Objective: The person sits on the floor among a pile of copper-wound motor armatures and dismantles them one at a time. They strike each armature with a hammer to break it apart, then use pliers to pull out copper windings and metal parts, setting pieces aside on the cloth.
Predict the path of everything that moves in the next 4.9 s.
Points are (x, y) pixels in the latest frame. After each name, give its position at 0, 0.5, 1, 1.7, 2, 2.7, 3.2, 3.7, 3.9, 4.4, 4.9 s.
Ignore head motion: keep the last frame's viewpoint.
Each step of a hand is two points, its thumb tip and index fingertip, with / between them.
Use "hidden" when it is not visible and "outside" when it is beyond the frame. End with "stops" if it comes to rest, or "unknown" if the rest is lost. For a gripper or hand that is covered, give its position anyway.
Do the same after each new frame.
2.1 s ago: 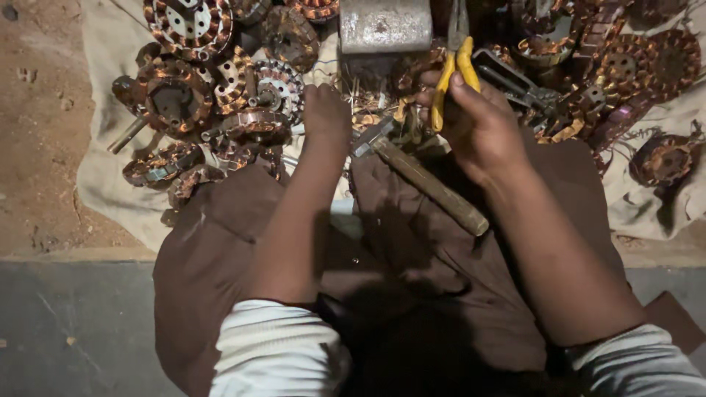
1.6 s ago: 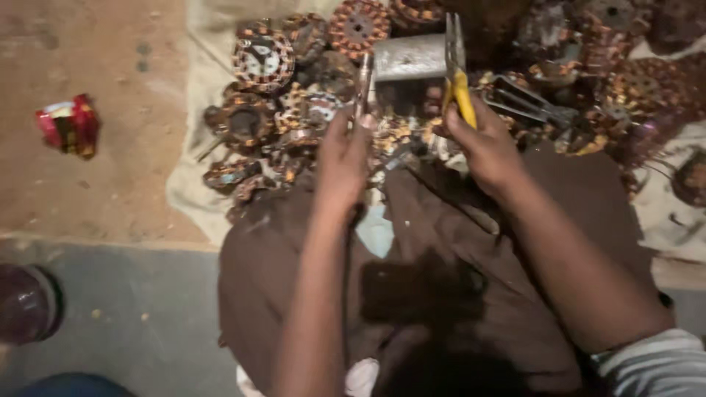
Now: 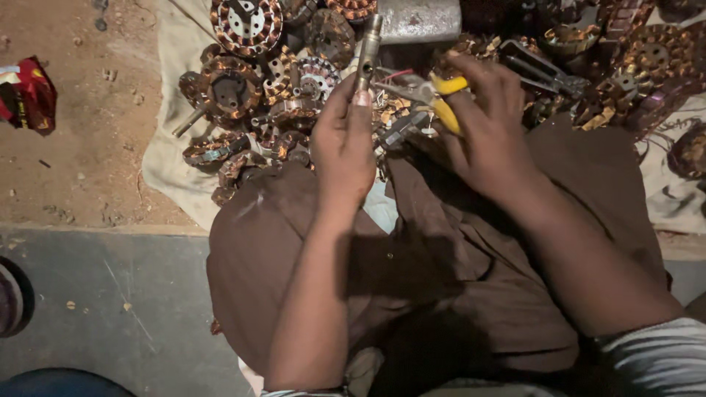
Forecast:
yellow-handled pliers: (425, 94) (420, 90) (417, 92) (452, 75) (425, 86) (591, 33) (515, 47) outside (580, 16) (513, 47) (506, 45)
steel motor shaft: (366, 66) (365, 63) (363, 68) (372, 64) (367, 66) (353, 69) (439, 128) hidden hidden hidden hidden
left hand: (364, 100)/(361, 76) (366, 96)/(357, 67) (365, 96)/(357, 67) (370, 98)/(368, 74) (369, 97)/(364, 72) (347, 93)/(353, 79) (424, 137)/(429, 131) (304, 71)/(317, 62) (295, 64)/(309, 60) (368, 127)/(369, 122) (370, 124)/(368, 122)
right hand: (443, 127)/(447, 93) (444, 123)/(448, 95) (426, 133)/(440, 102) (460, 120)/(462, 91) (442, 126)/(444, 92) (575, 66)/(537, 96) (460, 104)/(467, 82) outside (575, 38)/(542, 40) (537, 44)/(508, 52) (520, 42)/(496, 50)

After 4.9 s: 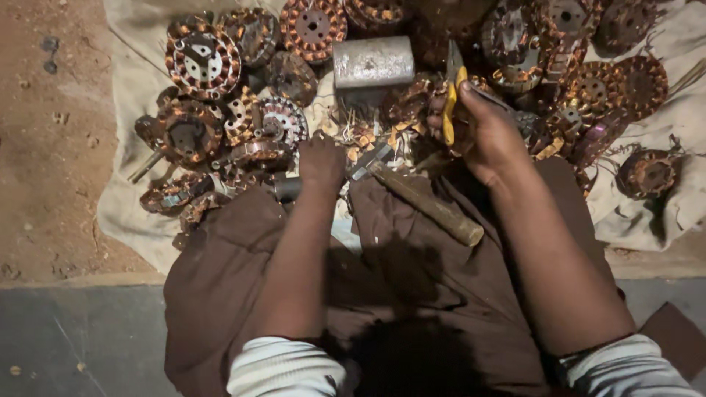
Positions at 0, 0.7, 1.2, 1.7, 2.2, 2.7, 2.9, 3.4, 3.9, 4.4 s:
yellow-handled pliers: (455, 86) (405, 113) (374, 157) (380, 165) (369, 173) (359, 209) (363, 198) (363, 201) (352, 257) (355, 208)
steel motor shaft: hidden (336, 167) (290, 136) (289, 140) (285, 157) (291, 148) (293, 152) (303, 153) (265, 153) (268, 147)
left hand: (336, 156)/(334, 153) (340, 180)/(345, 149) (284, 145)/(312, 137) (269, 140)/(318, 131) (281, 143)/(308, 146) (294, 146)/(306, 119) (295, 146)/(309, 129) (304, 150)/(316, 127) (248, 136)/(273, 114) (259, 137)/(276, 108)
right hand: (466, 84)/(447, 89) (406, 150)/(401, 114) (383, 184)/(375, 164) (388, 194)/(376, 183) (384, 202)/(368, 203) (387, 223)/(372, 228) (391, 216)/(368, 215) (390, 215)/(369, 216) (364, 262)/(351, 242) (376, 231)/(354, 221)

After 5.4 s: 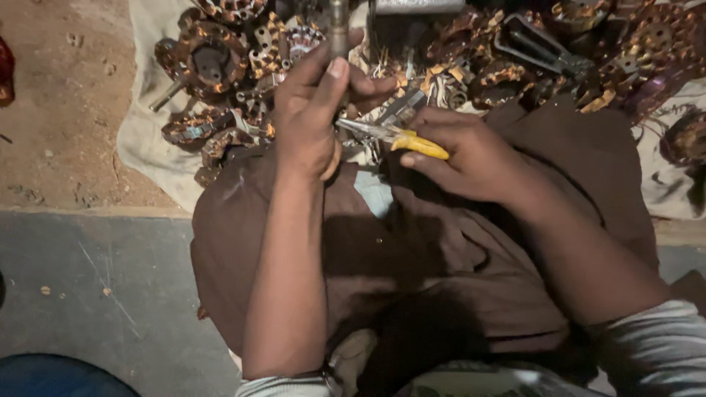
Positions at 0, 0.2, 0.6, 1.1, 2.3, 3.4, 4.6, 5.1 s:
yellow-handled pliers: (397, 138) (395, 140) (406, 134) (405, 136) (389, 136) (406, 125) (461, 103) (461, 103)
steel motor shaft: (339, 61) (337, 61) (345, 64) (356, 66) (339, 73) (347, 75) hidden hidden
left hand: (345, 63)/(357, 33) (342, 63)/(351, 33) (350, 67)/(356, 38) (362, 73)/(368, 41) (337, 57)/(353, 30) (349, 63)/(360, 33) unknown
right hand: (404, 163)/(406, 150) (411, 168)/(402, 148) (423, 163)/(417, 143) (424, 166)/(417, 144) (404, 159)/(386, 156) (418, 151)/(427, 154) (402, 95)/(401, 92) unknown

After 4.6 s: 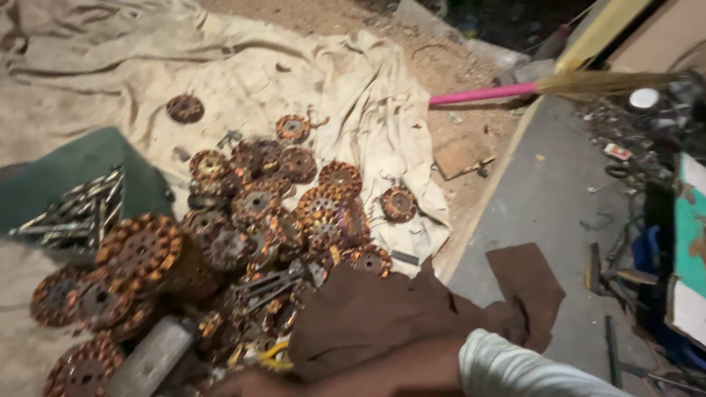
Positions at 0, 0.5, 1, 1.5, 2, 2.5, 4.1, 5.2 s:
steel motor shaft: hidden hidden hidden (141, 387) (157, 369) (157, 349) (143, 354) outside

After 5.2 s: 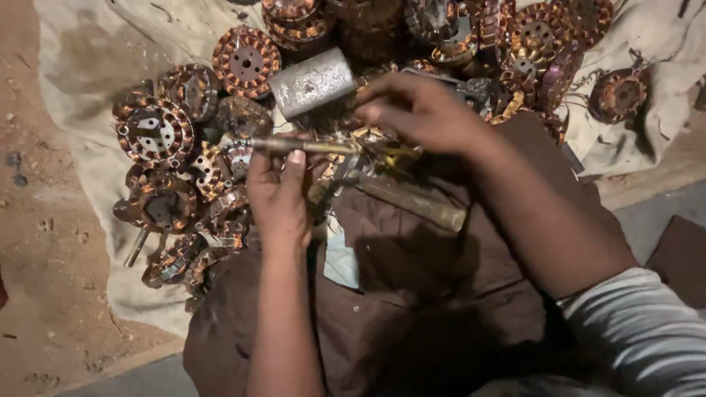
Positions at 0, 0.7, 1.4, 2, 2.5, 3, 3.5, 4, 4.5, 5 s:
yellow-handled pliers: (395, 158) (367, 133) (335, 162) (336, 154) outside (397, 120) (341, 171) stops
steel motor shaft: (303, 146) (290, 165) (226, 154) (234, 138) hidden hidden hidden hidden hidden hidden
copper-wound armature with shaft: (227, 210) hidden hidden hidden hidden hidden (211, 205) (220, 192) (327, 196) (351, 200)
left hand: (300, 152)/(291, 141) (285, 165)/(262, 145) (213, 154)/(199, 141) (235, 145)/(234, 136) (194, 161)/(162, 145) (142, 179)/(113, 172) (245, 192)/(203, 167) (242, 182)/(226, 173) (315, 196)/(300, 182) (363, 206)/(319, 154)
right hand: (373, 123)/(364, 109) (380, 153)/(385, 140) (356, 187)/(342, 178) (339, 177)/(352, 168) outside (408, 132)/(413, 111) (394, 123)/(401, 105) (384, 130)/(391, 101) (376, 181)/(361, 155) (384, 192)/(362, 178)

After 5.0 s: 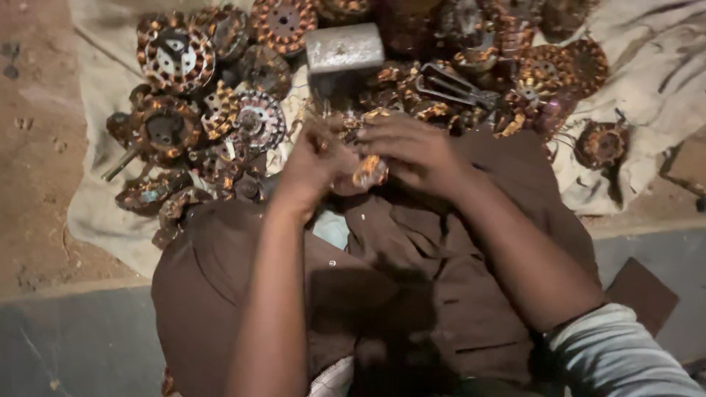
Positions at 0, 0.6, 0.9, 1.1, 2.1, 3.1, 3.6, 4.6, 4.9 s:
wooden-handled hammer: (398, 181) (398, 181) (398, 181) (398, 181) (398, 181) (365, 156) (477, 170) outside hidden
copper-wound armature with shaft: (359, 154) (262, 114) (176, 128) (184, 127) (330, 64) (355, 25) (357, 22) stops
left hand: (364, 170)/(333, 116) (276, 147)/(263, 88) (92, 170)/(181, 94) (96, 165)/(167, 96) (360, 97)/(292, 17) outside outside outside/(326, 14) outside/(322, 15)
right hand: (385, 166)/(369, 144) (379, 143)/(382, 110) (330, 189)/(321, 172) (296, 181)/(291, 172) (337, 101)/(338, 64) (372, 193)/(371, 167) (456, 172)/(441, 121) (508, 2)/outside outside

